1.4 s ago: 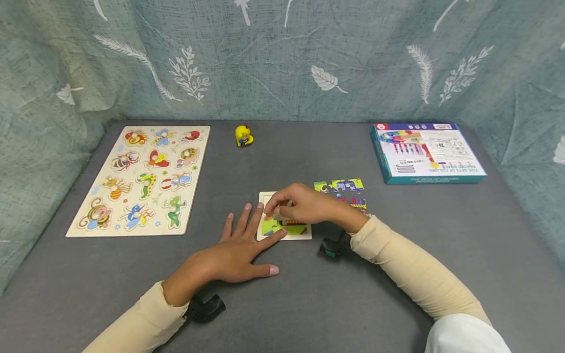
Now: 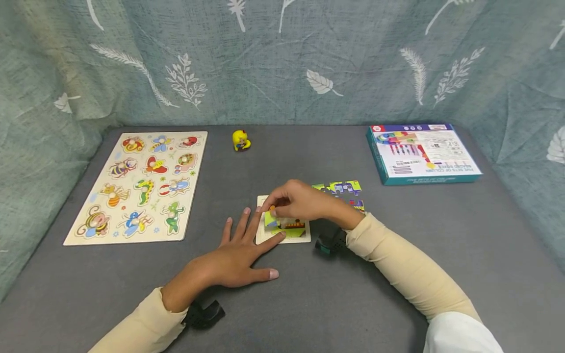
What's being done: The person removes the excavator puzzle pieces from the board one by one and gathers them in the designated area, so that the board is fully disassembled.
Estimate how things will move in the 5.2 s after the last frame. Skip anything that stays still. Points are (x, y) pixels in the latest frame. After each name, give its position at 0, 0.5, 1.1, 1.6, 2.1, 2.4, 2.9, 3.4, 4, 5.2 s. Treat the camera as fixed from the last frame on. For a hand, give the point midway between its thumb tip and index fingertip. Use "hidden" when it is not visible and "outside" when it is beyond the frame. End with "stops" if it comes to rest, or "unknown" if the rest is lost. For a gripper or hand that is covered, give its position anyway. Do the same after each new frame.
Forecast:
green and blue corner puzzle piece: (271, 219) (288, 220) (307, 217) (316, 221) (321, 225) stops
right hand: (257, 213) (273, 212) (292, 209) (300, 212) (306, 218) (307, 214) (307, 211) (298, 206) (285, 208) (270, 214)

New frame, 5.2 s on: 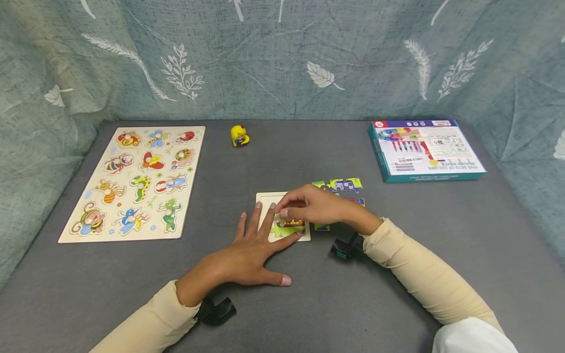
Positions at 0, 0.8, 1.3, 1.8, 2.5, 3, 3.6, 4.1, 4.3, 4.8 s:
green edge puzzle piece with tabs: (283, 228) (283, 229) (282, 229) (283, 230) (282, 230) (286, 225) (297, 220) (314, 221) (320, 219) (334, 216)
right hand: (269, 212) (265, 211) (265, 213) (266, 219) (269, 223) (272, 217) (284, 210) (299, 212) (304, 210) (318, 208)

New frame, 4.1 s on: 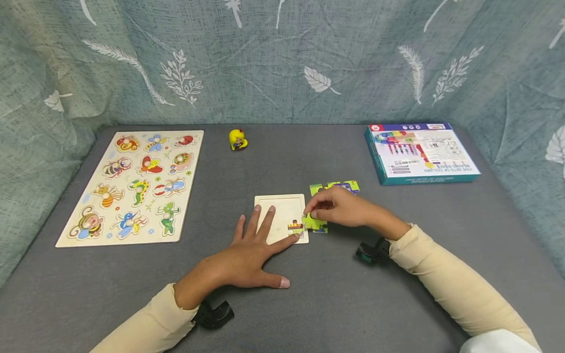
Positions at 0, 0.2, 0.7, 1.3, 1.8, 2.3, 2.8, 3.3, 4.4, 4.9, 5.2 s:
green edge puzzle piece with tabs: (313, 223) (318, 220) (332, 218) (337, 222) (340, 223) (339, 224) stops
right hand: (298, 214) (302, 212) (316, 210) (322, 214) (323, 213) (324, 212) (312, 207) (292, 211) (286, 217) (284, 222) (284, 223)

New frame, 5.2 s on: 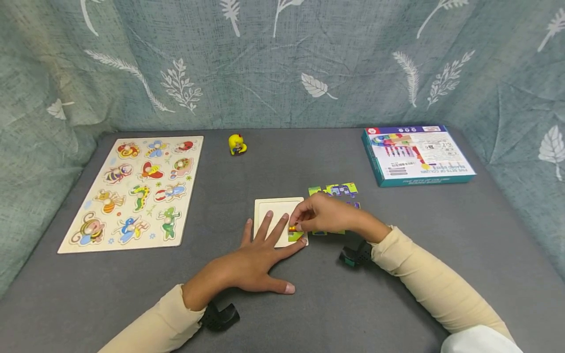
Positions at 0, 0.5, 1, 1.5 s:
green and orange corner puzzle piece: (296, 233) (304, 226) (325, 220) (343, 219)
right hand: (283, 226) (291, 217) (311, 212) (328, 211)

